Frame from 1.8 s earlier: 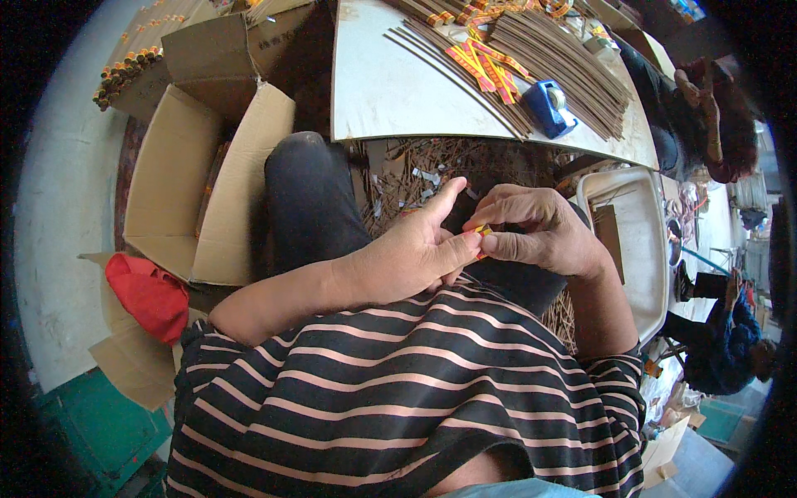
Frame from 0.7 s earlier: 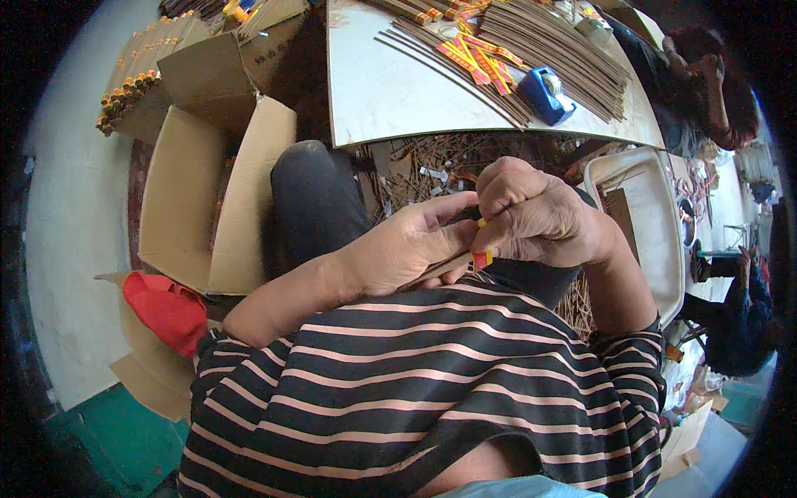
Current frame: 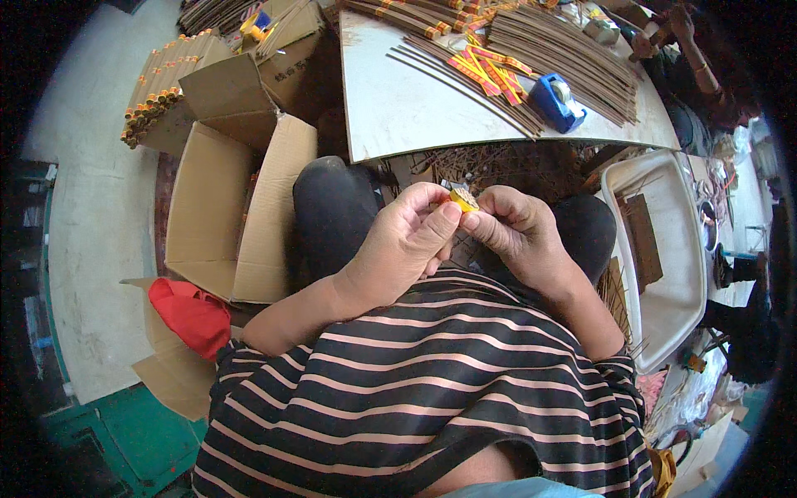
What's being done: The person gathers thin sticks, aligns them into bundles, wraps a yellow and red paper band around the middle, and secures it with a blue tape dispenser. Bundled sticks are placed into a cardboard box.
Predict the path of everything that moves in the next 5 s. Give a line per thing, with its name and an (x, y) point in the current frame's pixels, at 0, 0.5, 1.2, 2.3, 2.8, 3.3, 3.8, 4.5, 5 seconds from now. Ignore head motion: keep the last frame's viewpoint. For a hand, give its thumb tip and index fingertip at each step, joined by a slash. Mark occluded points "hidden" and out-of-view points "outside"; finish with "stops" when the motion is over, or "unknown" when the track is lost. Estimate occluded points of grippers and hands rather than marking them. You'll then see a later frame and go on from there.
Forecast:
banded bundle of brown sticks: (426, 259) (400, 277) (414, 273) (506, 129) (503, 129) (503, 128) (481, 128) (432, 222) (433, 240)
yellow and red paper band: (462, 203) (465, 206) (488, 209) (554, 61) (554, 62) (554, 62) (566, 65) (555, 121) (554, 129)
left hand: (455, 206)/(461, 206) (451, 192)/(473, 218) (484, 203)/(492, 236) (553, 51)/(556, 68) (552, 52)/(554, 70) (553, 53)/(554, 71) (562, 51)/(564, 73) (553, 104)/(554, 134) (556, 118)/(556, 146)
right hand: (463, 224)/(476, 227) (469, 215)/(476, 206) (482, 232)/(494, 206) (567, 112)/(567, 117) (584, 125)/(581, 131) (572, 136)/(572, 142) (607, 118)/(606, 125) (564, 134)/(564, 135) (556, 143)/(565, 149)

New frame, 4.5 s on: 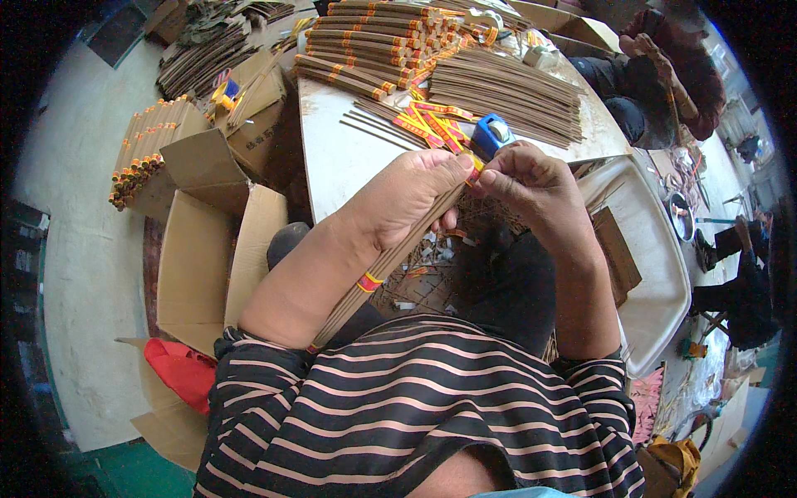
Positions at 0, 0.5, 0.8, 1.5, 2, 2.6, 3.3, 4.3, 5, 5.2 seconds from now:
banded bundle of brown sticks: (375, 276) (379, 298) (380, 306) (384, 322) (396, 330) (379, 332) (397, 333) (300, 141) (218, 170) (170, 234)
yellow and red paper band: (473, 168) (473, 176) (472, 177) (471, 188) (477, 201) (472, 194) (476, 199) (275, 59) (254, 186) (253, 203)
left hand: (467, 154)/(475, 180) (470, 166)/(478, 191) (466, 170)/(476, 199) (453, 171)/(474, 199) (454, 175)/(485, 211) (457, 177)/(475, 186) (457, 172)/(478, 198) (315, 62)/(309, 77) (212, 108)/(214, 113) (176, 190)/(164, 196)
right hand: (483, 178)/(487, 178) (477, 188)/(491, 190) (475, 190)/(494, 195) (472, 202)/(478, 171) (487, 212)/(473, 176) (480, 199)/(461, 160) (483, 182)/(463, 172) (518, 170)/(508, 161) (513, 173)/(507, 167) (493, 178)/(489, 175)

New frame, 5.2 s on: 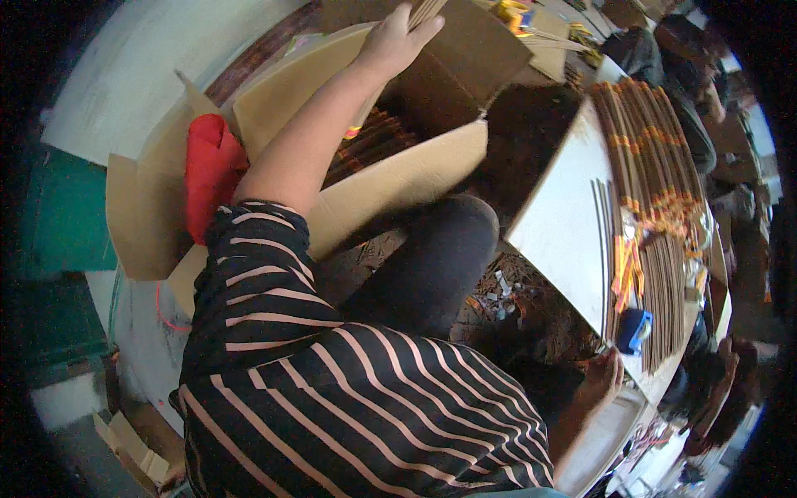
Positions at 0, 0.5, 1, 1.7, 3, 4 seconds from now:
banded bundle of brown sticks: (390, 62) (361, 138) (369, 145) stops
yellow and red paper band: (459, 125) (408, 125) hidden hidden hidden hidden
bunch of unbanded brown sticks: hidden hidden hidden (684, 286) (688, 274) (643, 212)
left hand: (433, 32)/(405, 17) (368, 154)/(368, 148) (345, 164)/(344, 162) (586, 260)/(581, 250) (615, 269)/(610, 259) (670, 244)/(671, 234)
right hand: (617, 357)/(615, 349) (612, 328)/(607, 322) (606, 332)/(600, 330) (652, 329)/(664, 320) (679, 320)/(683, 318) (597, 221)/(596, 218)

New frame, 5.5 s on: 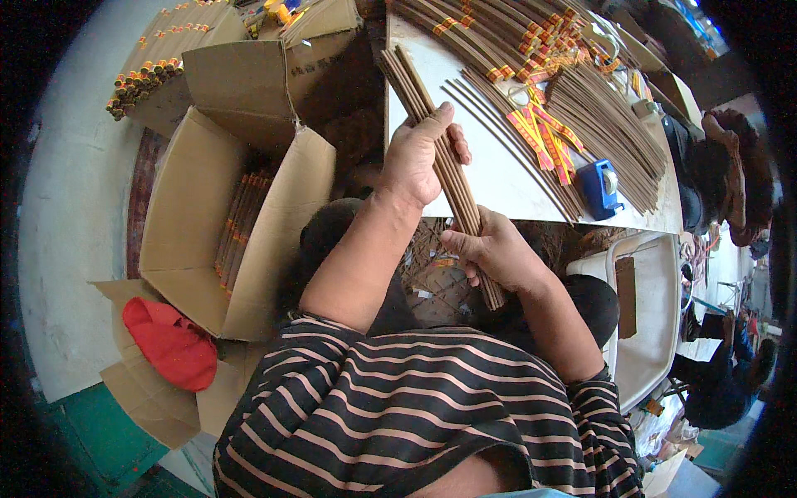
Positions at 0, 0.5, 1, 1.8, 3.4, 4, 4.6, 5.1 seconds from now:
bunch of unbanded brown sticks: (448, 174) (454, 178) (459, 174) (457, 145) (437, 152) (450, 165) (435, 161) (438, 164)
left hand: (444, 103)/(448, 115) (438, 113)/(458, 104) (432, 141)/(468, 103) (468, 121)/(460, 112) (455, 110)/(451, 108) (454, 105)/(450, 128) (426, 95)/(427, 119) (434, 101)/(431, 123)
right hand: (444, 238)/(453, 234) (478, 222)/(454, 226) (498, 206)/(465, 210) (475, 217)/(492, 173) (457, 230)/(473, 218) (466, 242)/(471, 243) (625, 163)/(620, 149) (623, 161)/(620, 154)

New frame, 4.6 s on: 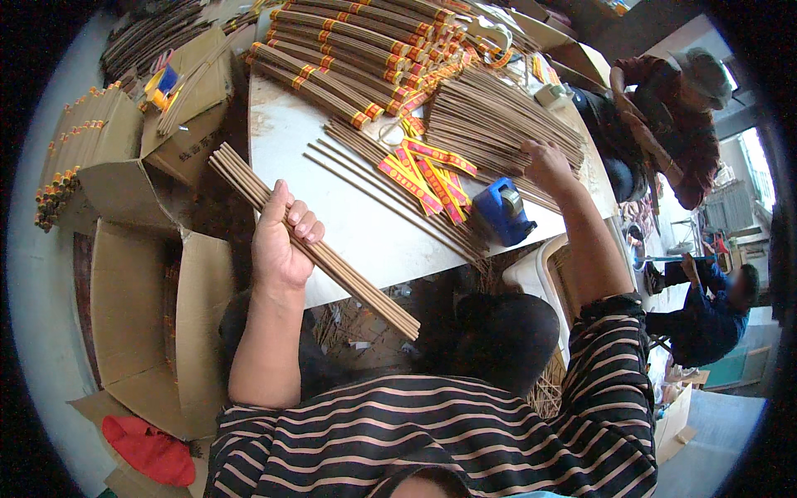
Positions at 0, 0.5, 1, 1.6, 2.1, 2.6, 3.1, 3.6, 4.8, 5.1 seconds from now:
bunch of unbanded brown sticks: (309, 243) (314, 243) (315, 241) (316, 242) (317, 241) (331, 248) (322, 244) (329, 244) (313, 147) (321, 148)
small handful of brown sticks: hidden hidden (514, 106) (516, 109) (519, 98) (396, 201) (350, 237) (363, 241) hidden hidden
left hand: (275, 181)/(283, 209) (288, 184)/(289, 210) (289, 185)/(290, 210) (292, 184)/(291, 208) (289, 183)/(292, 207) (308, 191)/(328, 196) (311, 198)/(323, 187) (322, 201)/(333, 189) (346, 163)/(342, 124) (353, 175)/(354, 137)
right hand: (533, 164)/(524, 150) (530, 162)/(526, 155) (529, 134)/(525, 123) (526, 133)/(528, 127) (536, 118)/(541, 121) (401, 206)/(404, 226) (343, 245)/(356, 260) (358, 228)/(365, 262) (307, 227)/(311, 213) (307, 230)/(302, 209)

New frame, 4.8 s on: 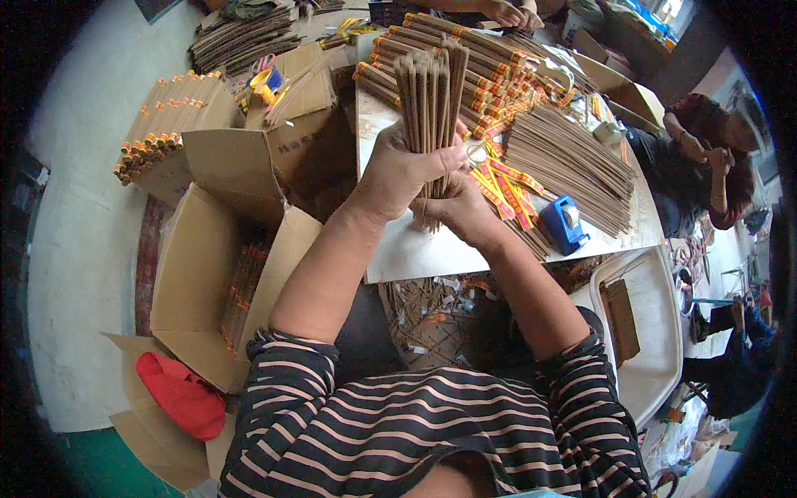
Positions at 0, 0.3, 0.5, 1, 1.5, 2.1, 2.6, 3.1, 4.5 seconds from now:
bunch of unbanded brown sticks: (431, 143) (435, 146) (429, 138) (419, 232) (427, 279) (438, 284) (433, 299) (436, 320) (420, 296)
left hand: (461, 151)/(458, 127) (463, 160)/(463, 138) (455, 143)/(453, 137) (424, 186)/(419, 174) (437, 225)/(427, 216) (442, 216)/(429, 227) (430, 219)/(415, 237) (445, 260)/(434, 251) (421, 238)/(411, 250)
right hand: (412, 207)/(416, 197) (410, 210)/(407, 196) (407, 219)/(408, 204) (428, 305)/(437, 295) (428, 354)/(432, 333) (459, 346)/(471, 328) (448, 372)/(459, 356) (442, 386)/(442, 366) (441, 363)/(448, 349)

